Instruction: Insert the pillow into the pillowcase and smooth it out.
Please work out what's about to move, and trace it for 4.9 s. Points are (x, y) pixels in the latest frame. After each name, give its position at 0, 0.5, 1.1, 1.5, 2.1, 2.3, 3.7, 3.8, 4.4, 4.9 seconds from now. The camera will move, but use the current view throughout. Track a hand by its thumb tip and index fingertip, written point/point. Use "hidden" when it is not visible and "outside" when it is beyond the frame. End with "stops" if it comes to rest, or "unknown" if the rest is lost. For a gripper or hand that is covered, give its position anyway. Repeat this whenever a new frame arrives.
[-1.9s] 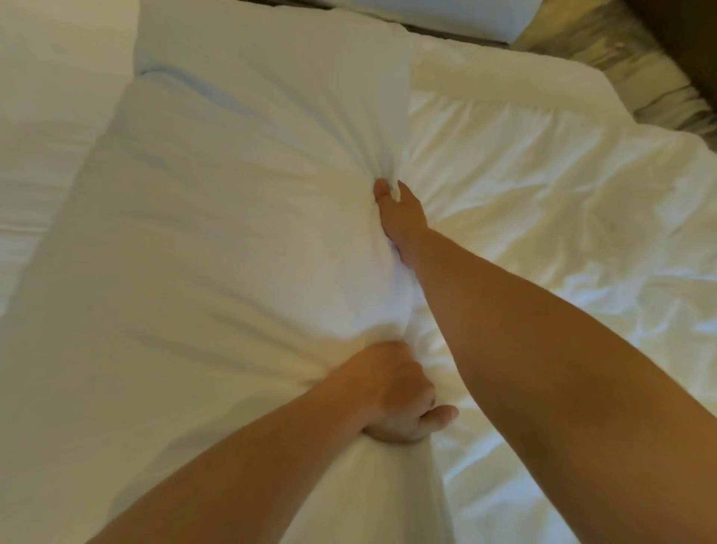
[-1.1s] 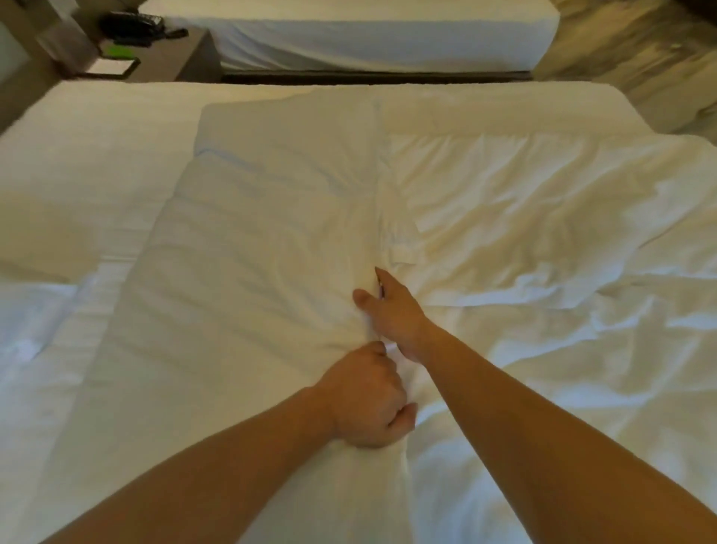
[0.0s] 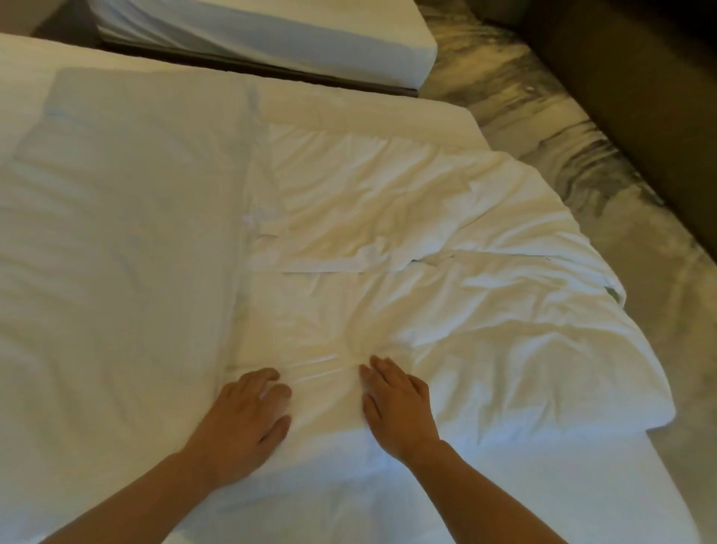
white duvet: (258, 280) (258, 280) (258, 280) (494, 278) (533, 272) (531, 271) (537, 264) (552, 261) (556, 263) (579, 254)
left hand: (287, 418)/(285, 406) (444, 372)/(407, 343) (536, 267)/(519, 244) (514, 275)/(493, 258) (563, 264)/(541, 248) (566, 267)/(545, 257) (562, 274)/(547, 256) (563, 273)/(547, 256) (558, 275)/(542, 258) (567, 249)/(548, 259)
right hand: (369, 392)/(361, 363) (540, 378)/(537, 346) (616, 298)/(617, 285) (609, 268)/(586, 279) (603, 289)/(576, 304) (621, 286)/(582, 296) (587, 282)/(569, 290) unknown

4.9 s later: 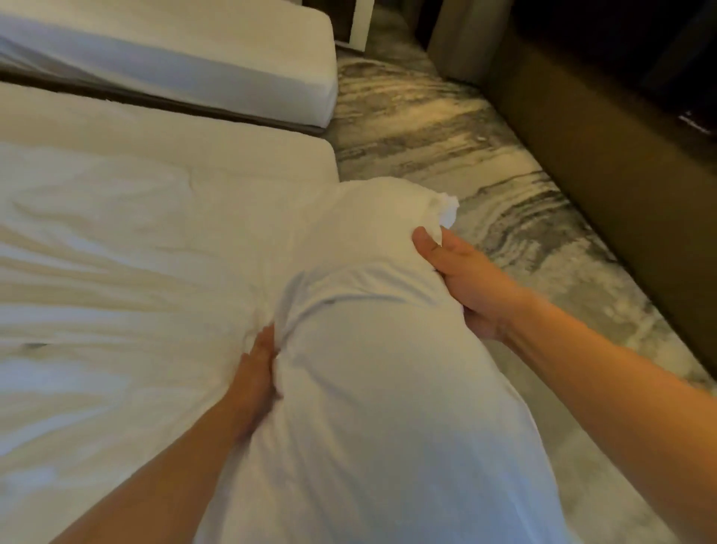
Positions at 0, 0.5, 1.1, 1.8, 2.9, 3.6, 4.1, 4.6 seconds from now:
white duvet: (247, 337) outside outside outside outside outside outside outside
left hand: (276, 323)/(292, 333) outside outside outside outside outside outside outside
right hand: (418, 232)/(392, 229) outside outside outside outside outside outside outside

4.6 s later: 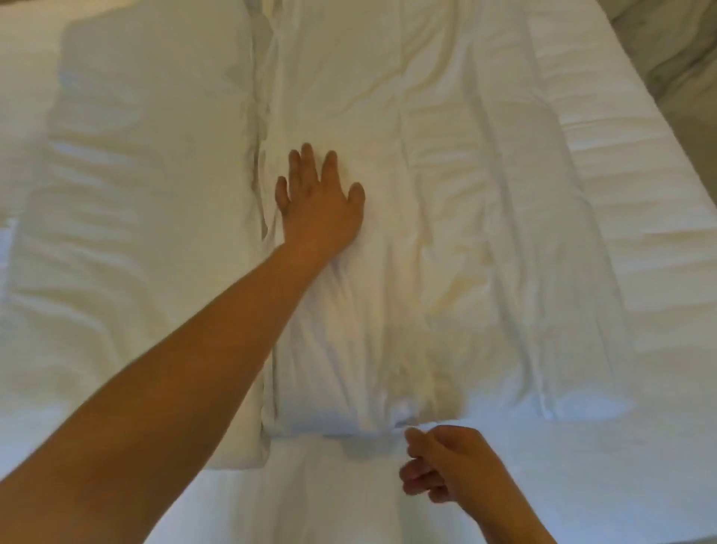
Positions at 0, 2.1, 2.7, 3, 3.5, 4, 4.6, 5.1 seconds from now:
white duvet: (303, 191) outside outside (4, 227) (44, 186) (90, 171) (98, 172) (122, 165)
left hand: (351, 185)/(324, 151) outside outside outside outside outside outside outside
right hand: (406, 434)/(410, 464) outside outside outside outside outside/(27, 109) outside/(25, 119) outside

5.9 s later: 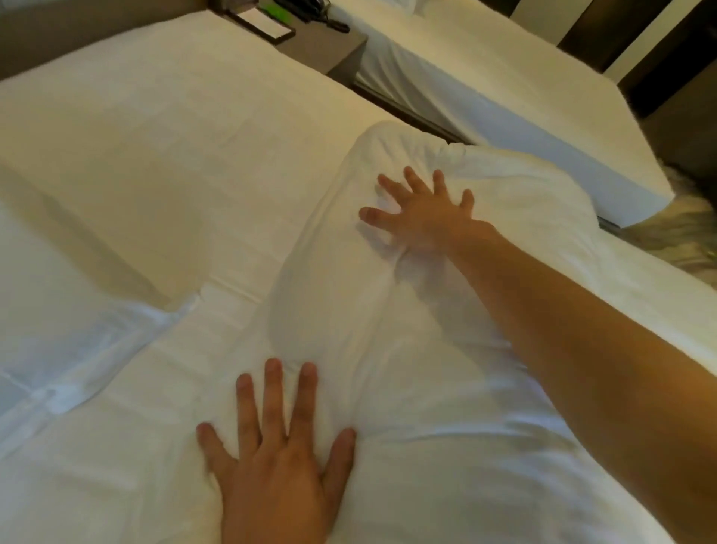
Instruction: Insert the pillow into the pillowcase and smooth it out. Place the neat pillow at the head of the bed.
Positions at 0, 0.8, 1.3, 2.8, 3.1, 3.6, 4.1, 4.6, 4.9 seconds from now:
white duvet: (437, 337) (437, 337) (436, 387) hidden outside outside outside stops
white pillow: (50, 314) (50, 314) (50, 314) (50, 314) (50, 314) (50, 314) (50, 314) (50, 314) outside
left hand: (345, 431)/(309, 384) (353, 346)/(286, 294) (344, 329)/(254, 317) unknown
right hand: (363, 211)/(384, 175) (508, 405)/(576, 361) (567, 423)/(582, 436) unknown

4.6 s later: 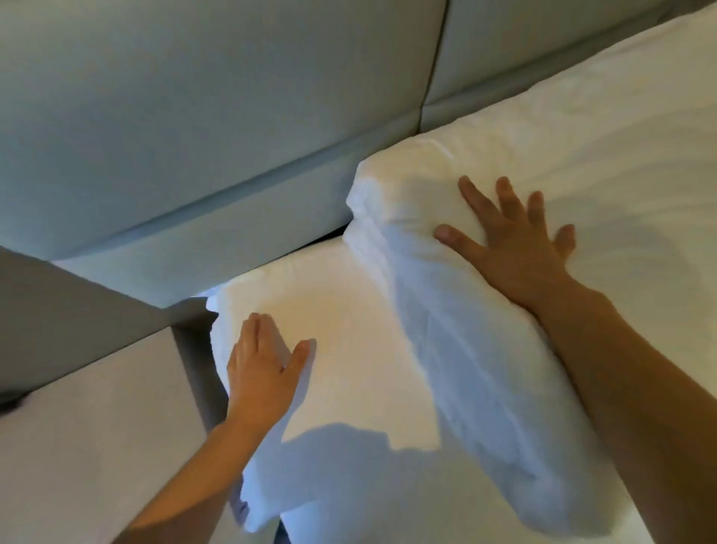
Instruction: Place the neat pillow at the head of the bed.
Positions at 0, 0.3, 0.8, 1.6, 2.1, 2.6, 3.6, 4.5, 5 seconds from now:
white pillow: (325, 365) (321, 358) (327, 366) (259, 411) (258, 405) (211, 425) (346, 310) (597, 203) (583, 210)
left hand: (311, 340)/(277, 321) (295, 357)/(224, 368) (262, 385)/(251, 382) (41, 486)/(28, 487) outside unknown
right hand: (444, 227)/(469, 181) (396, 294)/(445, 225) (387, 309)/(448, 221) (366, 312)/(424, 242) (386, 517)/(345, 508) outside unknown

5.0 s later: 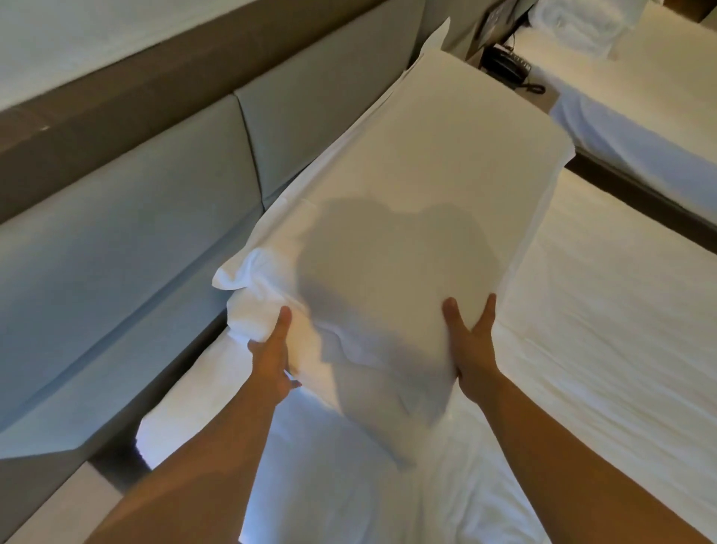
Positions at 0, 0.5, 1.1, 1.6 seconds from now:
left hand: (289, 305)/(269, 330) (275, 301)/(259, 306) (289, 232)/(255, 240) (286, 264)/(272, 278)
right hand: (448, 297)/(491, 291) (439, 288)/(478, 288) (436, 296)/(447, 309) (423, 314)/(422, 341)

